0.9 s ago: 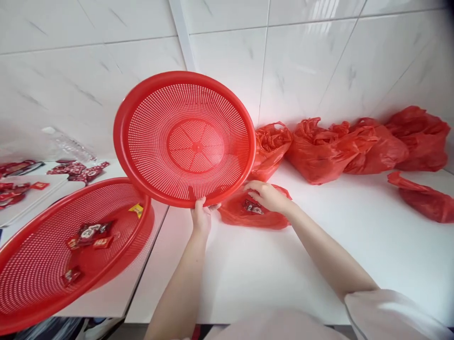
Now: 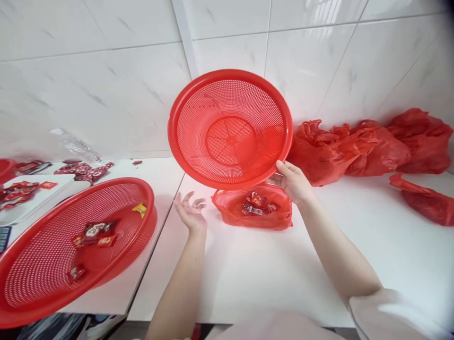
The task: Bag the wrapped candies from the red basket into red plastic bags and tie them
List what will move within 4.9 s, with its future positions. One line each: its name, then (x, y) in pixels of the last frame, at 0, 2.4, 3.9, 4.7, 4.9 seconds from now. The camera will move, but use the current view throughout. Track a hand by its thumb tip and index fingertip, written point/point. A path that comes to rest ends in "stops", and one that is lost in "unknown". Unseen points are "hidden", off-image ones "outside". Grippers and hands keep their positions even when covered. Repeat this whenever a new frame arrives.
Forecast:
red perforated plastic basket: (230, 129) (50, 254) (81, 236) stops
red perforated plastic basket: (76, 246) hidden (191, 168) stops
red plastic bag: (253, 208) (253, 208) (261, 199) (263, 189) (266, 200)
right hand: (277, 162)/(271, 164) (118, 248)/(124, 251) (314, 168)/(305, 165) (329, 147)/(325, 140) (328, 150)/(325, 145)

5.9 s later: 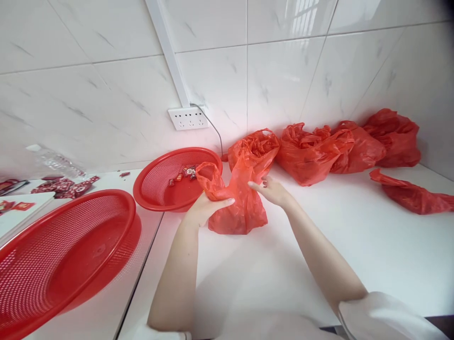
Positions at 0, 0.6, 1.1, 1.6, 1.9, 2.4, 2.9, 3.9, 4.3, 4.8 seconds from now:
red plastic bag: (238, 205) (241, 200) (251, 212) (248, 229) (244, 224) (239, 208) (235, 220) (255, 233) (251, 223) (250, 217)
left hand: (234, 200)/(232, 187) (219, 179)/(225, 185) (244, 198)/(237, 198) (239, 191)/(250, 212) (227, 183)/(253, 182) (215, 177)/(234, 167) (248, 210)/(252, 186) (254, 211)/(248, 193) (248, 204)/(255, 204) (231, 191)/(237, 201)
right hand: (252, 185)/(257, 181) (256, 184)/(250, 179) (248, 188)/(247, 189) (254, 207)/(246, 191) (271, 173)/(272, 171) (258, 197)/(252, 178) (251, 209)/(234, 190) (250, 212)/(245, 209) (256, 198)/(257, 196) (270, 187)/(273, 188)

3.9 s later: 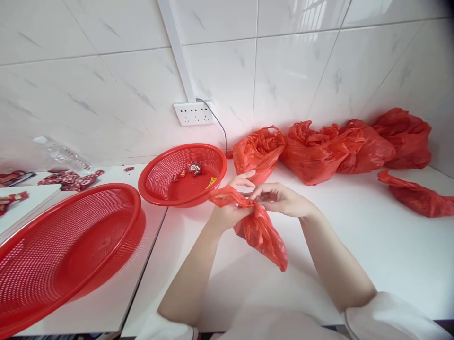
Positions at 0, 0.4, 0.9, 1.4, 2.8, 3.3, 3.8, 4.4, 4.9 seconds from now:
red plastic bag: (260, 230) (256, 220) (256, 214) (260, 212) (398, 191) stops
red bag stuffed with plastic bags: (258, 154) (258, 154) (258, 154) (258, 154) (256, 156) (253, 158) (264, 166) (266, 186) (277, 188)
left hand: (261, 208)/(255, 190) (255, 201)/(262, 201) (238, 187)/(244, 197) (240, 196)/(238, 205) unknown
right hand: (257, 208)/(251, 206) (263, 194)/(264, 193) (278, 184)/(280, 185) (288, 187)/(280, 183) (273, 148)/(269, 147) (269, 145)/(268, 137) (281, 144)/(285, 135) (275, 159)/(275, 152) (276, 161)/(275, 157)

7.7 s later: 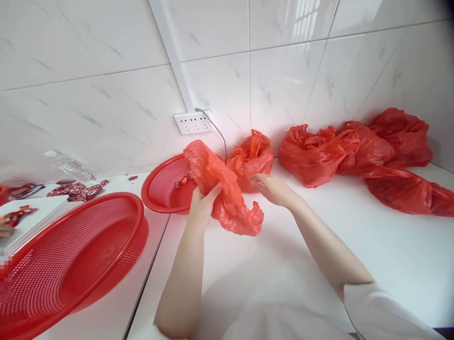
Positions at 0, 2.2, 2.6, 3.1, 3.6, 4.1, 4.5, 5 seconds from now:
red perforated plastic basket: (174, 184) (174, 184) (174, 184) (174, 184) (191, 175) (218, 155) (221, 157) (203, 157)
red plastic bag: (223, 191) (248, 235) (249, 239) (250, 237) (256, 239) stops
yellow wrapped candy: (214, 189) (214, 189) (214, 189) (214, 189) (214, 189) (214, 189) (238, 201) (243, 225)
left hand: (222, 182)/(220, 177) (233, 236)/(231, 230) (232, 267)/(245, 222) (221, 202)/(228, 204) (212, 204)/(212, 203) (231, 210)/(229, 200) (233, 211)/(232, 200) (225, 207)/(227, 202)
right hand: (254, 182)/(249, 186) (257, 233)/(256, 230) (274, 244)/(249, 224) (266, 234)/(253, 218) (249, 230)/(237, 217) (244, 210)/(236, 200) (243, 204)/(240, 197) (247, 224)/(248, 222)

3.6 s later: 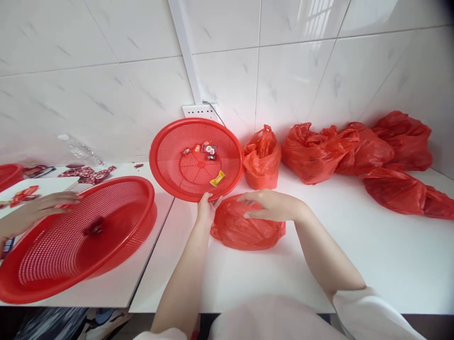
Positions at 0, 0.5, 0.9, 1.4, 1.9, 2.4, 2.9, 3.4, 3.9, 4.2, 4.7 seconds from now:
red perforated plastic basket: (196, 160) (222, 142) (225, 144) (208, 143) (244, 142) (235, 143) (225, 145) (221, 146) (246, 148) (244, 147) (219, 144)
yellow wrapped candy: (218, 178) (218, 178) (238, 190) (241, 211) (242, 209) (243, 206) stops
red and white wrapped candies: (209, 150) (209, 150) (209, 150) (209, 150) (248, 179) (247, 184) (251, 179) (262, 214) stops
dark red wrapped candy: hidden hidden hidden hidden hidden hidden hidden (245, 181) (250, 186) (256, 179) (255, 189)
left hand: (213, 192)/(213, 191) (231, 198)/(230, 189) (233, 199)/(232, 190) (226, 196)/(228, 192) (243, 207)/(234, 188) (238, 202)/(237, 193) (233, 198)/(235, 193) (231, 197)/(233, 191) (238, 203)/(240, 194) (235, 202)/(238, 196) (225, 197)/(226, 191)
right hand: (247, 214)/(237, 203) (244, 198)/(236, 189) (243, 193)/(240, 186) (246, 211)/(246, 210) (238, 194)/(229, 186) (243, 179)/(239, 176) (250, 177)/(250, 168) (247, 205)/(252, 208) (248, 191)/(245, 182) (252, 173)/(250, 173) (249, 185)/(247, 190)

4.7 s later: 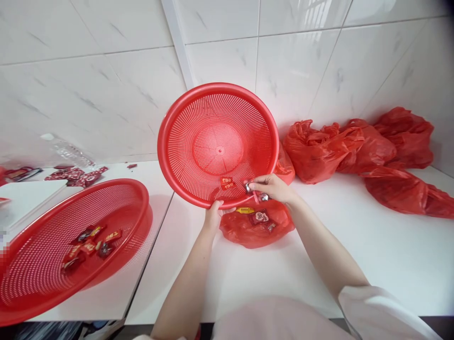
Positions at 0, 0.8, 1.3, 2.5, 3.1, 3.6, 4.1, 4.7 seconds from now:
red perforated plastic basket: (218, 145) (225, 144) (238, 153) (207, 150) (205, 149) (200, 148) (202, 136) (259, 72)
dark red wrapped candy: (256, 193) (248, 226) stops
red and gold wrapped candy: (227, 182) (227, 182) (231, 207) hidden (261, 210) stops
left hand: (224, 200)/(225, 193) (227, 201)/(226, 192) (223, 202)/(226, 202) (209, 198)/(210, 197) (208, 198)/(209, 196) (208, 198)/(208, 197) (213, 196)/(212, 191) (158, 203)/(151, 205)
right hand: (250, 188)/(247, 192) (245, 192)/(241, 189) (237, 211)/(228, 204) (257, 201)/(252, 201) (257, 179)/(255, 187) (253, 203)/(260, 204) (259, 172)/(257, 172) (304, 152)/(295, 144)

